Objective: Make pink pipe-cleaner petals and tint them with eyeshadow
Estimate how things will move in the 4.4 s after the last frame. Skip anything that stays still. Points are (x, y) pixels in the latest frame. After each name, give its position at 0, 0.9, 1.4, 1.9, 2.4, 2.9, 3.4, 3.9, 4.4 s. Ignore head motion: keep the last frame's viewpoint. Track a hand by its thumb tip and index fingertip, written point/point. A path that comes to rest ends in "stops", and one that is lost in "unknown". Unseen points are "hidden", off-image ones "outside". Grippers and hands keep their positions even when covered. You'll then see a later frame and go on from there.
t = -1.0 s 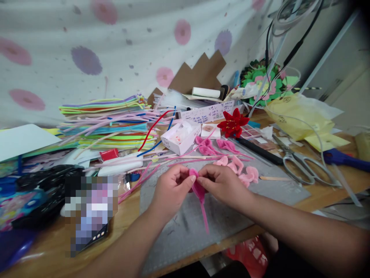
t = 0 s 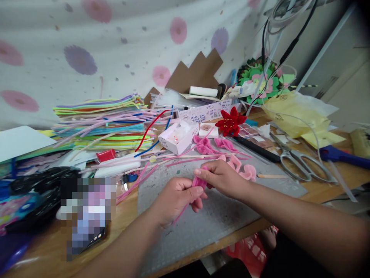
dark pink pipe-cleaner petal: (199, 184) (205, 189) (206, 195) (207, 189) (201, 176) (201, 174) (201, 172) (197, 171) (207, 176)
left hand: (205, 189)/(206, 201) (207, 195)/(214, 207) (210, 204)/(218, 211) (202, 187)/(198, 193) (202, 186)/(201, 187) (204, 187)/(204, 190) (203, 187)/(202, 191) (200, 182)/(200, 185) (206, 192)/(203, 197)
right hand: (192, 171)/(204, 188) (201, 172)/(209, 196) (200, 175)/(213, 196) (199, 179)/(209, 194) (201, 178)/(210, 186) (199, 177)/(208, 186) (203, 176)/(210, 186) (200, 178)/(207, 186) (197, 175)/(201, 196)

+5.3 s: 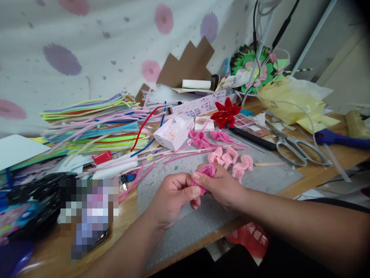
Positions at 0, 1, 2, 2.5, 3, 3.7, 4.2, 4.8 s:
dark pink pipe-cleaner petal: (207, 174) (200, 180) (200, 177) (198, 175) (200, 175) (200, 177) (195, 183) (197, 196)
left hand: (203, 189)/(198, 198) (200, 187)/(194, 196) (199, 183)/(195, 193) (195, 177)/(194, 191) (197, 179)/(197, 189) (195, 176)/(193, 184) (190, 179)/(188, 187) (202, 184)/(200, 190)
right hand: (193, 175)/(197, 189) (193, 167)/(203, 184) (196, 162)/(205, 177) (198, 165)/(202, 175) (197, 165)/(203, 177) (199, 175)/(201, 178) (199, 168)/(192, 170) (205, 183)/(202, 187)

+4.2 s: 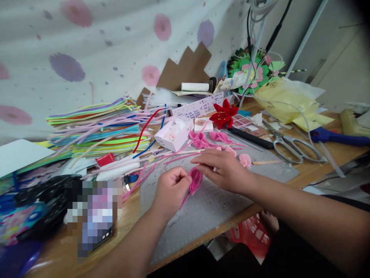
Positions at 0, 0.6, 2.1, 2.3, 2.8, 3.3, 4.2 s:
dark pink pipe-cleaner petal: (195, 181) (197, 193) (200, 173) (202, 180) (206, 183) (204, 177) (207, 177)
left hand: (190, 177)/(189, 185) (202, 182)/(200, 188) (197, 181)/(194, 184) (198, 186)/(199, 188) (197, 179)/(196, 182) (197, 175)/(196, 180) (205, 182)/(205, 188)
right hand: (199, 167)/(193, 168) (205, 181)/(202, 184) (208, 162)/(207, 166) (202, 174)/(197, 177) (202, 176)/(205, 181) (201, 171)/(204, 176) (209, 172)/(207, 175)

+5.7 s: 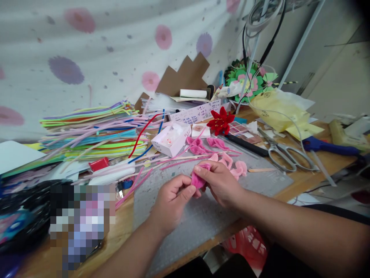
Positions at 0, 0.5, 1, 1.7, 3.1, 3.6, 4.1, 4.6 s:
dark pink pipe-cleaner petal: (199, 178) (199, 177) (198, 168) (215, 186) (189, 173) (190, 177) (196, 181) (193, 181)
left hand: (195, 186)/(198, 192) (195, 184)/(198, 190) (195, 180)/(198, 184) (216, 176)/(208, 183) (183, 167)/(181, 170) (186, 169)/(187, 177) (194, 173)/(194, 180) (191, 173)/(188, 181)
right hand: (193, 167)/(197, 181) (196, 163)/(192, 170) (209, 151)/(197, 154) (213, 179)/(211, 172) (195, 184)/(204, 192) (199, 193)/(203, 198) (200, 184)/(201, 201) (197, 187)/(201, 205)

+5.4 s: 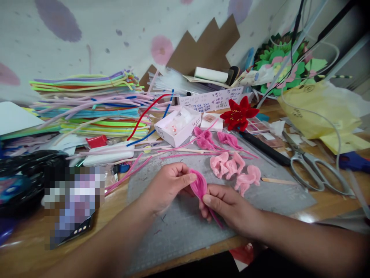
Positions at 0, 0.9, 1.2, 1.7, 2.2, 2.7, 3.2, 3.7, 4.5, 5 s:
dark pink pipe-cleaner petal: (198, 185) (201, 184) (201, 185) (200, 186) (199, 183) (201, 190) (202, 194) (196, 197) (197, 193) (199, 188)
left hand: (199, 175)/(193, 180) (202, 190)/(203, 196) (203, 191)/(203, 196) (202, 179)/(201, 187) (200, 179)/(197, 187) (200, 181)/(197, 194) (205, 185)/(200, 197) (202, 187)/(194, 197) (198, 185)/(188, 196) (198, 187)/(195, 188)
right hand: (201, 196)/(202, 211) (203, 195)/(204, 212) (204, 197)/(205, 214) (204, 199)/(205, 217) (203, 197)/(203, 209) (200, 207)/(197, 216) (201, 213)/(194, 219) (197, 212)/(194, 223) (198, 210)/(195, 216) (198, 207)/(195, 212)

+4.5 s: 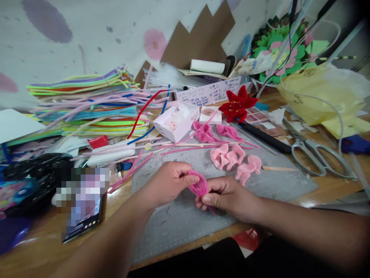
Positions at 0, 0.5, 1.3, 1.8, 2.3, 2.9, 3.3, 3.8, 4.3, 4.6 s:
dark pink pipe-cleaner petal: (198, 185) (200, 180) (196, 182) (197, 184) (196, 181) (200, 171) (202, 185) (205, 168) (201, 168) (194, 168)
left hand: (199, 177)/(190, 188) (199, 178)/(196, 180) (192, 176)/(191, 177) (197, 180)/(194, 180) (198, 178)/(193, 179) (204, 171)/(202, 181) (206, 178)/(194, 191) (203, 170)/(202, 184) (189, 167)/(191, 183) (180, 160)/(183, 178)
right hand: (199, 200)/(197, 206) (199, 197)/(197, 202) (198, 200)/(196, 205) (198, 202)/(196, 204) (197, 198)/(196, 203) (199, 188)/(195, 190) (207, 178)/(201, 169) (211, 161)/(204, 159) (214, 165)/(214, 164) (209, 166)/(210, 169)

